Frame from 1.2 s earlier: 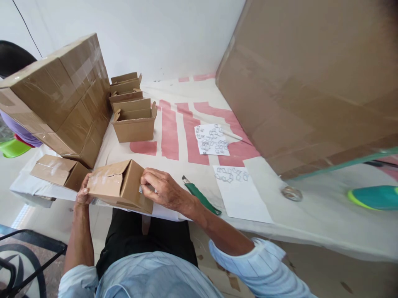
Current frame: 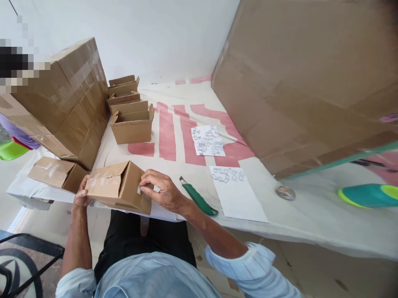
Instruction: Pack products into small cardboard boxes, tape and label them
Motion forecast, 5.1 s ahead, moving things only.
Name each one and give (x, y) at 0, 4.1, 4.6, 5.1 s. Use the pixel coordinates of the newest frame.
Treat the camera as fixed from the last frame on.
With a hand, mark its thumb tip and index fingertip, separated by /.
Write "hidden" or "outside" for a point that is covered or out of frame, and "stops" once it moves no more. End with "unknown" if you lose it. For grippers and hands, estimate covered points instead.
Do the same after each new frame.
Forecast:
right hand: (141, 186)/(140, 190) (241, 176)/(238, 173) (240, 177)/(236, 180) (237, 179)/(234, 179)

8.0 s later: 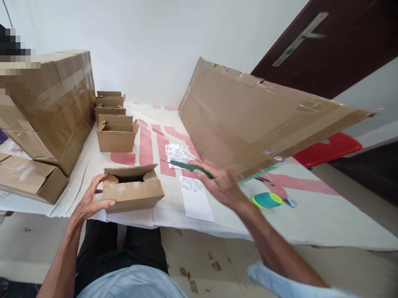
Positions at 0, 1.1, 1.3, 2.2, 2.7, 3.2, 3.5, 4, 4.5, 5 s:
small cardboard box: (132, 189) (133, 192) (131, 193) (136, 193) (134, 194) (134, 194) (133, 192) (134, 194) (134, 194) (138, 196)
green utility knife: (192, 168) (174, 211) stops
green canister: hidden (131, 190) (131, 190) (132, 193) (131, 195) (129, 194) (125, 194) (130, 194) (131, 192) (133, 172)
left hand: (114, 200)/(109, 175) (116, 195)/(107, 168) (119, 198)/(107, 167) (118, 202)/(109, 170) (120, 202)/(107, 173) (112, 194)/(108, 174) (104, 193)/(104, 174) (114, 196)/(110, 175) (115, 219)/(109, 175) (114, 192)/(109, 160)
right hand: (191, 172)/(185, 170) (155, 214)/(152, 212) (144, 209)/(140, 199) (147, 196)/(144, 188) (141, 201)/(138, 190) (139, 202)/(138, 190) (137, 203)/(129, 186) (137, 203)/(130, 186) (137, 202)/(131, 185) (152, 172)/(135, 160)

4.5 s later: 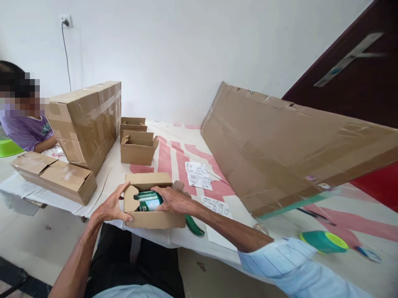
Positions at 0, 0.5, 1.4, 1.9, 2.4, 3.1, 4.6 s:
small cardboard box: (153, 203) (157, 204) (158, 200) (158, 200) (158, 200) (158, 200) (161, 198)
green canister: (150, 200) (155, 179) (133, 158) (143, 149) (142, 156) (154, 127) (142, 156)
left hand: (134, 221)/(131, 180) (136, 195)/(133, 167) (134, 172)/(129, 157) (140, 157)/(139, 150) (140, 161)/(140, 159) (142, 141)/(142, 121) (141, 169)/(135, 157)
right hand: (155, 210)/(150, 193) (173, 181)/(157, 168) (158, 199)/(154, 187) (148, 155)/(144, 150) unknown

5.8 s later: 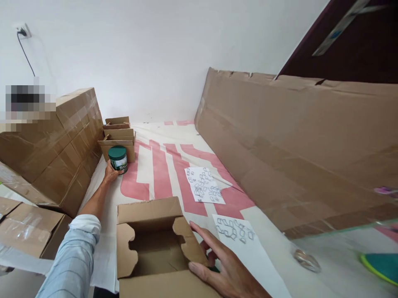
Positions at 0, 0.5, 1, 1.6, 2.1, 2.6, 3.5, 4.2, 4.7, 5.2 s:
small cardboard box: (159, 248) (157, 257) (117, 182) (117, 164) (115, 165) (117, 170) (116, 169) (116, 166) (118, 164) (115, 161)
green utility knife: (213, 269) (213, 269) (213, 269) (196, 248) (194, 248) (198, 249) (197, 246) stops
green canister: hidden (119, 155) (118, 145) stops
right hand: (191, 262)/(185, 222) (191, 244)/(189, 250) (140, 176)/(139, 183) (191, 253)/(191, 242) (198, 258)/(195, 247) (199, 266)/(197, 253) (197, 261)/(194, 249) (139, 147)/(137, 152) (127, 145)/(126, 146) (133, 149)/(134, 154)

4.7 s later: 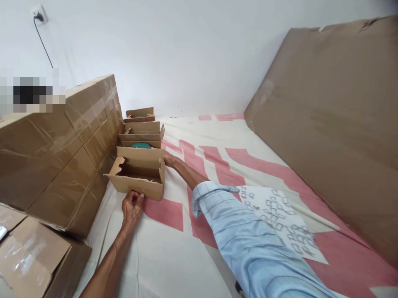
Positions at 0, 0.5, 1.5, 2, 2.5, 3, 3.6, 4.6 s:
small cardboard box: (139, 174) (135, 171) (123, 192) stops
green utility knife: (239, 290) (239, 290) outside outside outside outside outside hidden
small cardboard box: (40, 261) (40, 261) (40, 261) (40, 261) (40, 261) (57, 251) (85, 272) outside
left hand: (143, 197)/(141, 199) (141, 195)/(139, 192) (154, 227)/(150, 216) outside outside/(34, 277) (5, 267)/(4, 257) outside/(37, 277) outside/(124, 285)
right hand: (150, 147)/(148, 147) (158, 153)/(160, 159) outside outside outside outside outside outside

